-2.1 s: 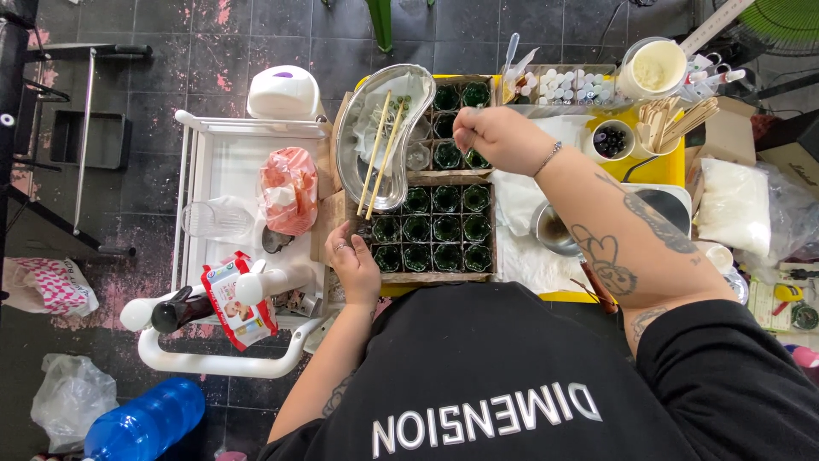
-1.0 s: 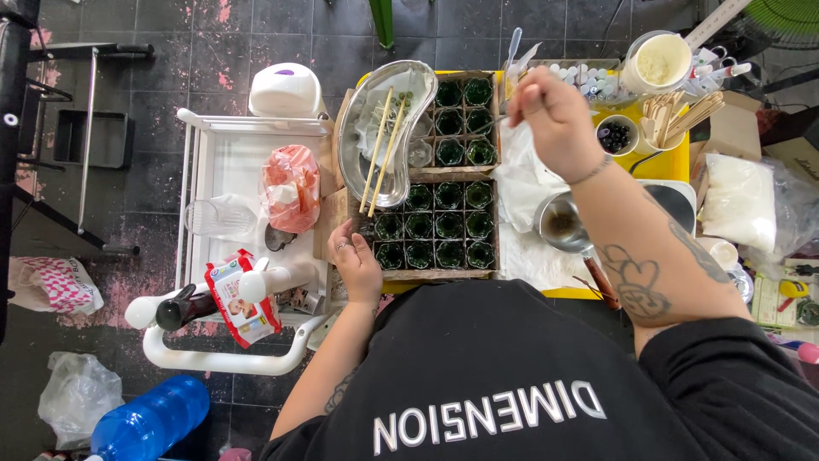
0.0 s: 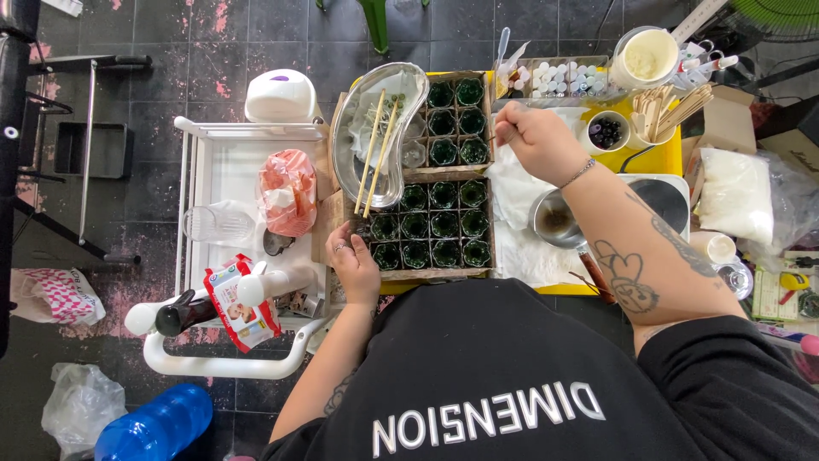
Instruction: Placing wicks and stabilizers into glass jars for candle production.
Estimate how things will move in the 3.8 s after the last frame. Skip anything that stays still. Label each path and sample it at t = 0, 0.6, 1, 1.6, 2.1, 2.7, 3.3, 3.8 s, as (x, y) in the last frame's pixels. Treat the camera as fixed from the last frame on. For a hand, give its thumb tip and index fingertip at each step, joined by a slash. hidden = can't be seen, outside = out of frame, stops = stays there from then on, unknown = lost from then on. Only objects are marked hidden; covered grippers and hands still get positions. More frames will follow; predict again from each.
thin metal stirring rod: (502, 129) (503, 127) (499, 129) (497, 129) (486, 138) (505, 127) stops
right hand: (499, 126)/(502, 133) (504, 114)/(506, 120) (494, 120)/(497, 126) (496, 121)/(495, 125) (476, 141)/(479, 138) (502, 118)/(500, 134) (497, 121)/(497, 136) (494, 117)/(494, 130)

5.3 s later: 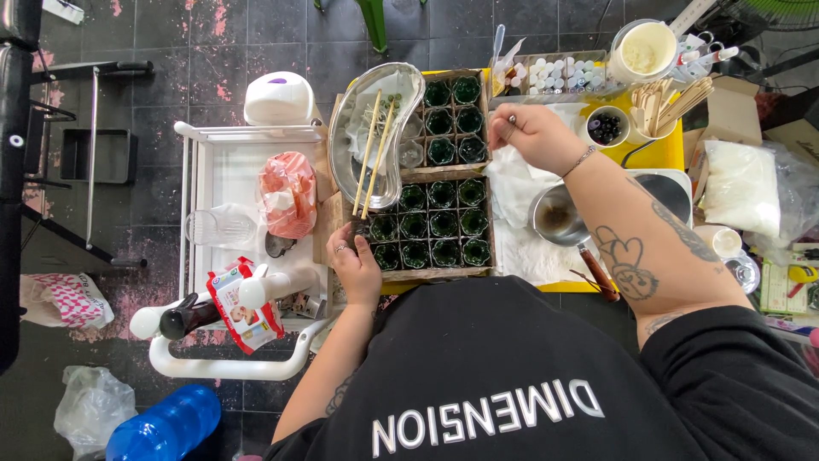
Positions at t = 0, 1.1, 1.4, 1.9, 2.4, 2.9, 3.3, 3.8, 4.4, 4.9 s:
thin metal stirring rod: (500, 129) (505, 122) (505, 117) (468, 133) (466, 130) (493, 118) (513, 165) (509, 181) (500, 188) (503, 187)
right hand: (494, 124)/(497, 139) (501, 113)/(501, 125) (504, 105)/(504, 121) (459, 129)/(460, 137) (456, 125)/(458, 134) (486, 109)/(483, 122) (522, 159)/(516, 172) (506, 182)/(501, 190) (495, 189)/(492, 195) (501, 187)/(498, 193)

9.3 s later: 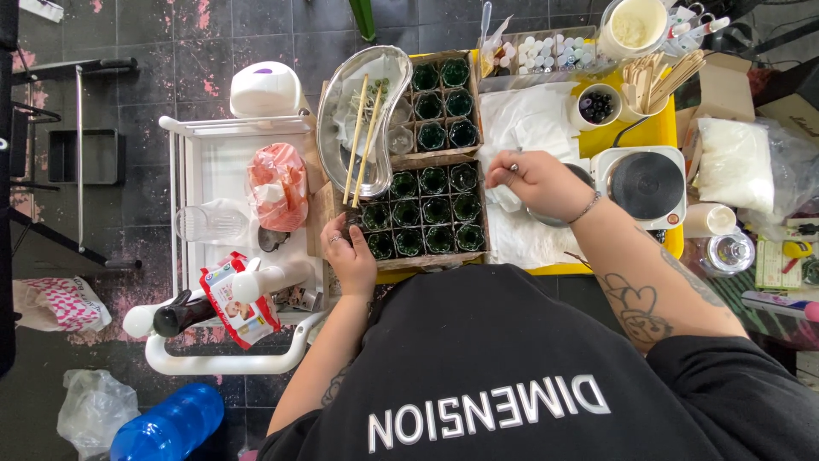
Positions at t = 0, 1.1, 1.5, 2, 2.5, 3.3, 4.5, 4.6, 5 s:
thin metal stirring rod: (498, 177) (494, 231) (498, 227) (502, 229) (498, 230) (500, 216) (493, 203) (491, 201) (486, 209)
right hand: (494, 176)/(491, 182) (491, 229)/(488, 231) (495, 225)/(490, 226) (501, 229)/(496, 230) (497, 231)/(484, 228) (498, 215)/(490, 216) (490, 204)/(487, 208) (488, 202)/(484, 206) (483, 212)/(479, 216)

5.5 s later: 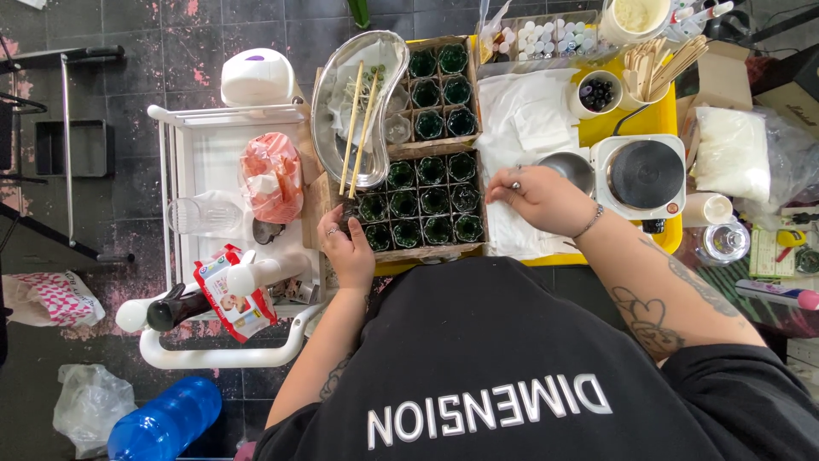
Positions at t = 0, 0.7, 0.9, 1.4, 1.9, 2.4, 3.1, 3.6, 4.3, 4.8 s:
thin metal stirring rod: (499, 192) (499, 191) (497, 200) (497, 187) (490, 202) (493, 198) (505, 235) (496, 233) (497, 222) (500, 217)
right hand: (496, 195)/(491, 199) (496, 192)/(493, 198) (491, 204)/(486, 211) (493, 189)/(489, 194) (486, 207)/(483, 211) (489, 200)/(482, 203) (503, 240)/(497, 242) (493, 237)/(484, 236) (492, 222)/(487, 226) (495, 220)/(492, 224)

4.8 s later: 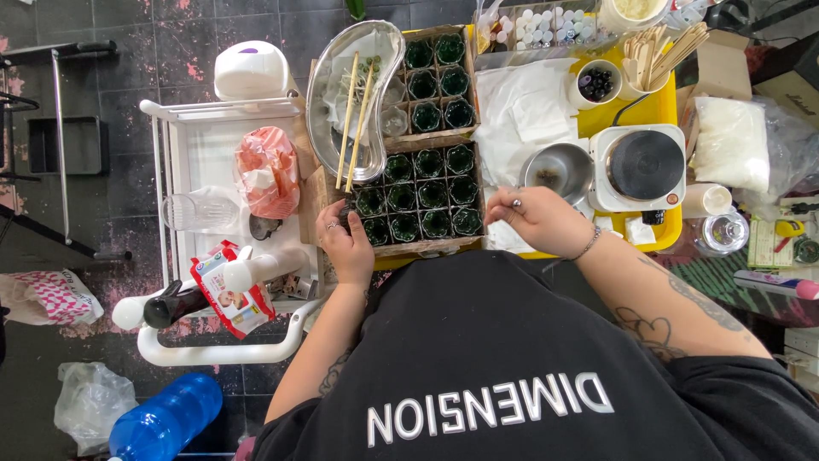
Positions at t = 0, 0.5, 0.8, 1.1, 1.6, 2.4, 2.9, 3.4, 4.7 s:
thin metal stirring rod: (499, 211) (495, 220) (494, 219) (494, 220) (501, 213) (490, 222) (498, 208) (496, 212) (483, 220)
right hand: (494, 214)/(491, 219) (490, 226)/(486, 229) (488, 222)/(485, 225) (487, 225)/(484, 229) (494, 215)/(491, 217) (483, 228)/(481, 231) (493, 211)/(489, 216) (488, 218)/(485, 223) (474, 223)/(467, 228)

